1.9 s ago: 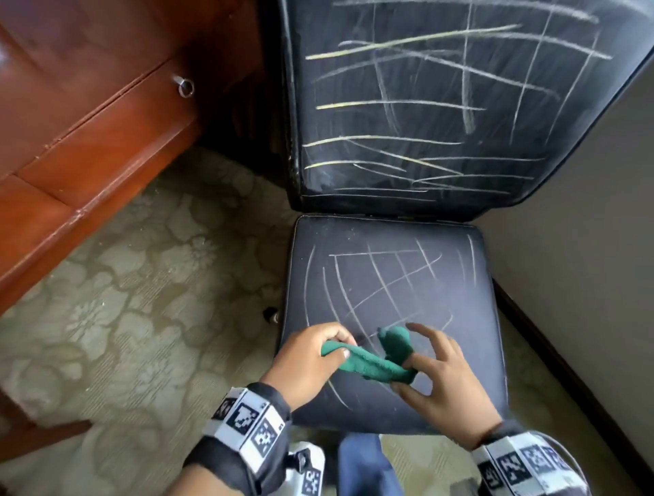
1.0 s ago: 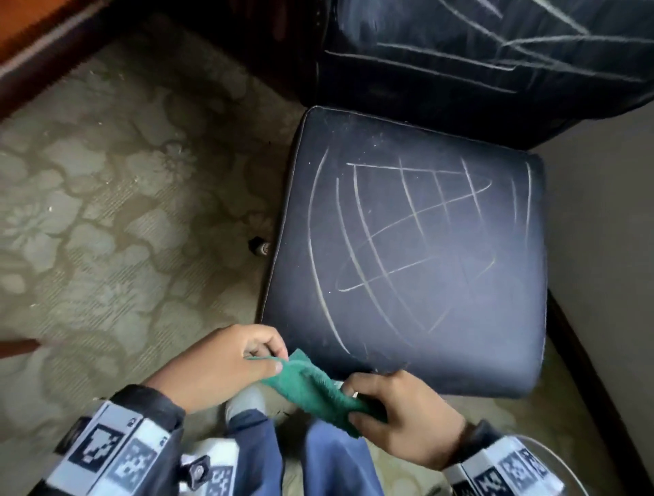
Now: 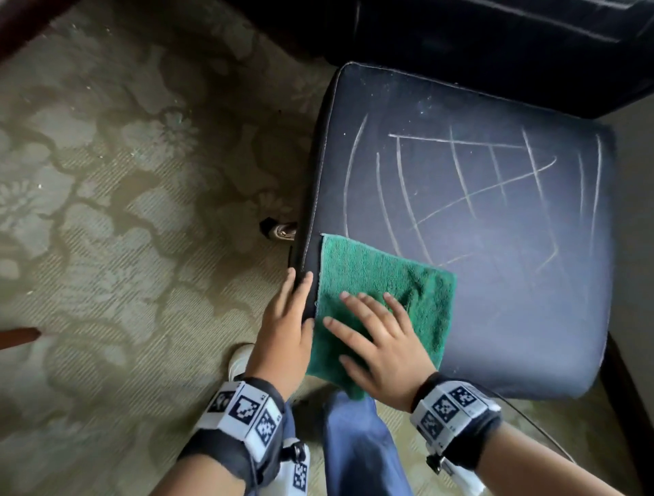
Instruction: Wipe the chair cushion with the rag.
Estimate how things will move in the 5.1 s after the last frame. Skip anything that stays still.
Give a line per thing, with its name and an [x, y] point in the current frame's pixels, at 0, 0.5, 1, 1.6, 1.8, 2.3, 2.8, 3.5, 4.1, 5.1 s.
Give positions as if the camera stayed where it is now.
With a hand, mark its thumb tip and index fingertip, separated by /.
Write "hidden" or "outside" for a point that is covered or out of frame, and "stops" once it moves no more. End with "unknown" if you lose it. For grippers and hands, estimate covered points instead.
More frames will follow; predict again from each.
green rag: [380, 309] [378, 302] [374, 296] [373, 268] [375, 252] [375, 249] [372, 238] [374, 171] [369, 209] [383, 320]
left hand: [307, 319]/[312, 271] [316, 304]/[311, 262] [312, 297]/[308, 258] [309, 296]/[308, 257] [311, 299]/[308, 257] [310, 300]/[308, 254] [312, 298]/[308, 256] [313, 293]/[309, 256] [323, 307]/[314, 262] [329, 276]/[317, 233]
right hand: [342, 358]/[327, 316] [332, 348]/[326, 300] [333, 332]/[323, 289] [334, 292]/[321, 251] [337, 269]/[325, 229] [337, 270]/[325, 228] [335, 260]/[314, 224] [339, 184]/[319, 151] [330, 242]/[316, 202] [365, 380]/[328, 347]

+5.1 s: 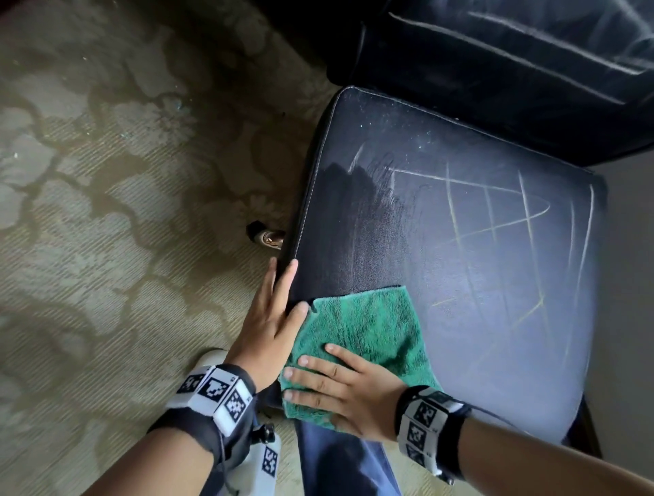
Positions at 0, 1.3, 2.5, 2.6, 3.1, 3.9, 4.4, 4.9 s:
green rag: [358, 353] [368, 211] [380, 122] [380, 122] [381, 161] [360, 309] [391, 271] [398, 173]
left hand: [305, 307]/[299, 258] [345, 309]/[297, 240] [347, 315]/[293, 234] [344, 311]/[292, 232] [344, 306]/[296, 230] [316, 273]/[296, 232] [367, 257]/[339, 208] [364, 260]/[339, 211]
right hand: [330, 415]/[296, 375] [344, 227]/[316, 201] [351, 113]/[341, 79] [352, 112]/[344, 75] [348, 191]/[345, 150] [346, 370]/[312, 331] [372, 293]/[345, 265] [378, 188]/[359, 156]

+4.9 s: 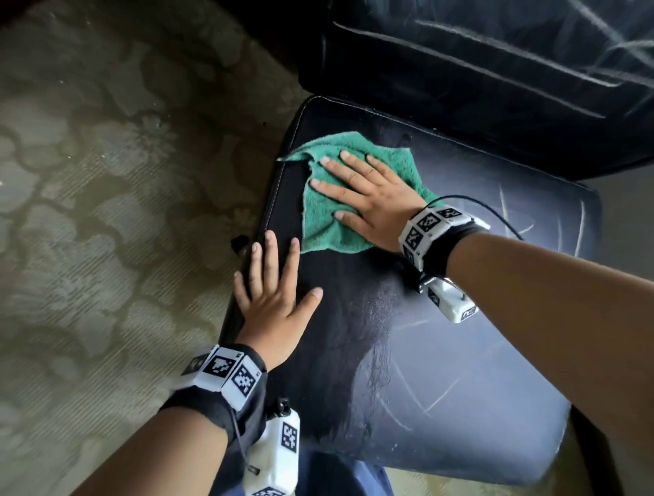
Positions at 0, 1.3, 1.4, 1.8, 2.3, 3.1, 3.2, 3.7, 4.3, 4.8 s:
green rag: [358, 192] [422, 193] [423, 200] [412, 244] [395, 296] [370, 301] [368, 282] [339, 301] [295, 378] [315, 397]
left hand: [319, 290]/[294, 239] [322, 286]/[295, 233] [323, 286]/[296, 232] [317, 300]/[302, 240] [317, 317]/[310, 264] [274, 316]/[288, 268] [271, 311]/[285, 265] [276, 287]/[281, 252] [275, 292]/[284, 253] [299, 318]/[292, 266]
right hand: [337, 210]/[316, 176] [397, 193]/[405, 152] [397, 202]/[407, 161] [384, 249]/[403, 207] [351, 317]/[367, 271] [336, 314]/[341, 270] [331, 290]/[338, 248] [275, 336]/[285, 285] [231, 432]/[219, 374] [302, 441]/[263, 419]

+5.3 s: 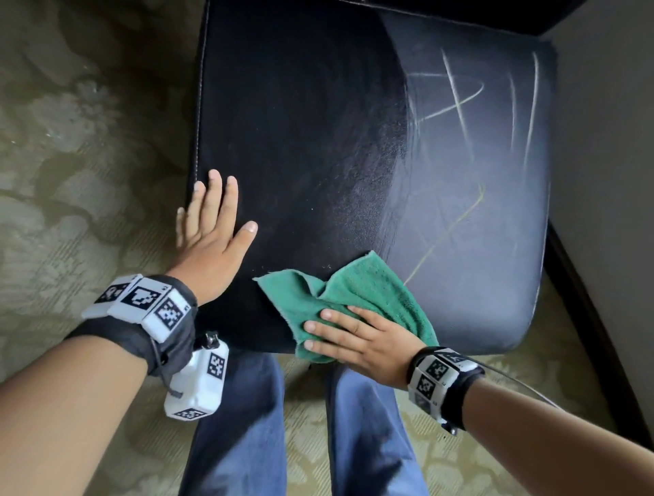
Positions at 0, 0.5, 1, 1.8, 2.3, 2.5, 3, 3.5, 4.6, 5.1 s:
green rag: [347, 309] [331, 300] [278, 270] [378, 274] [346, 266] [302, 282] [320, 313] [386, 314] [513, 289] [511, 288]
left hand: [252, 224]/[236, 176] [254, 223]/[236, 173] [221, 195]/[199, 147] [245, 229]/[231, 178] [240, 226]/[232, 175] [239, 227]/[230, 176] [245, 226]/[235, 182] [250, 226]/[233, 184] [319, 259]/[299, 211] [325, 261]/[301, 215]
right hand: [347, 342]/[312, 327] [299, 340]/[270, 306] [224, 297]/[214, 259] [358, 272]/[365, 234] [298, 286]/[302, 244] [238, 321]/[233, 278] [323, 361]/[297, 333] [352, 342]/[350, 307] [492, 268]/[500, 234] [553, 263]/[576, 246]

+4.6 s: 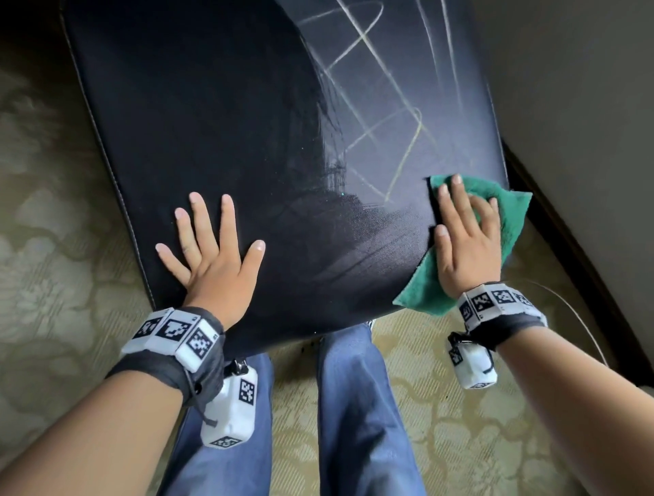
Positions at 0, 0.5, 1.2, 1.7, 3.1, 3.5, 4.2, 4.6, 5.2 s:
green rag: [465, 240] [470, 241] [370, 292] [317, 306] [448, 226] [443, 202] [251, 163] [266, 159] [356, 133]
left hand: [259, 241]/[227, 194] [266, 242]/[231, 198] [266, 241]/[230, 199] [260, 239]/[228, 193] [252, 224]/[217, 177] [257, 205]/[212, 161] [221, 201]/[198, 158] [226, 213]/[197, 158] [257, 207]/[196, 159]
right hand: [440, 223]/[445, 186] [506, 207]/[530, 186] [378, 263]/[424, 252] [295, 334]/[268, 304] [463, 192]/[501, 163] [438, 176]/[464, 144] [203, 178]/[204, 139] [229, 196]/[215, 159] [310, 153]/[304, 111]

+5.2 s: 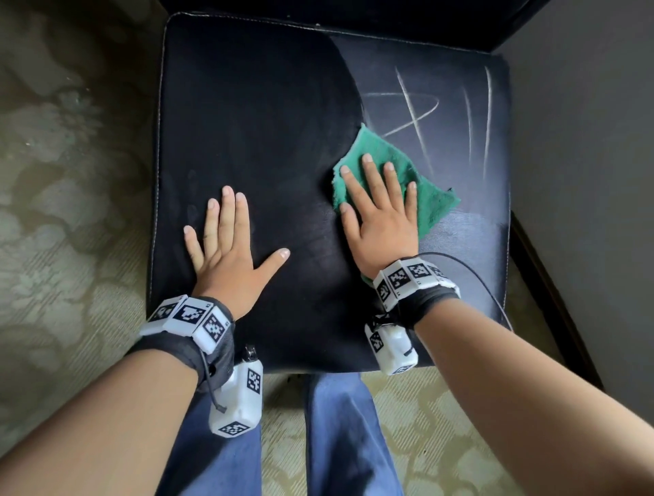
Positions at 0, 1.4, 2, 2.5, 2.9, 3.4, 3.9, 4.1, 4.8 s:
green rag: [388, 194] [490, 186] [268, 170] [253, 285] [243, 210] [252, 147] [171, 186] [193, 253] [282, 356]
left hand: [286, 246]/[239, 193] [204, 226]/[190, 188] [170, 225]/[164, 193] [166, 219]/[163, 188] [166, 215]/[157, 178] [225, 276]/[188, 216] [120, 221]/[124, 185] [143, 173]/[150, 131] [298, 176]/[277, 125]
right hand: [343, 204]/[345, 167] [514, 157]/[514, 147] [231, 186]/[216, 158] [225, 324]/[192, 309] [267, 229]/[245, 199] [262, 161]/[244, 135] [198, 226]/[169, 205] [203, 280]/[174, 261] [290, 359]/[274, 374]

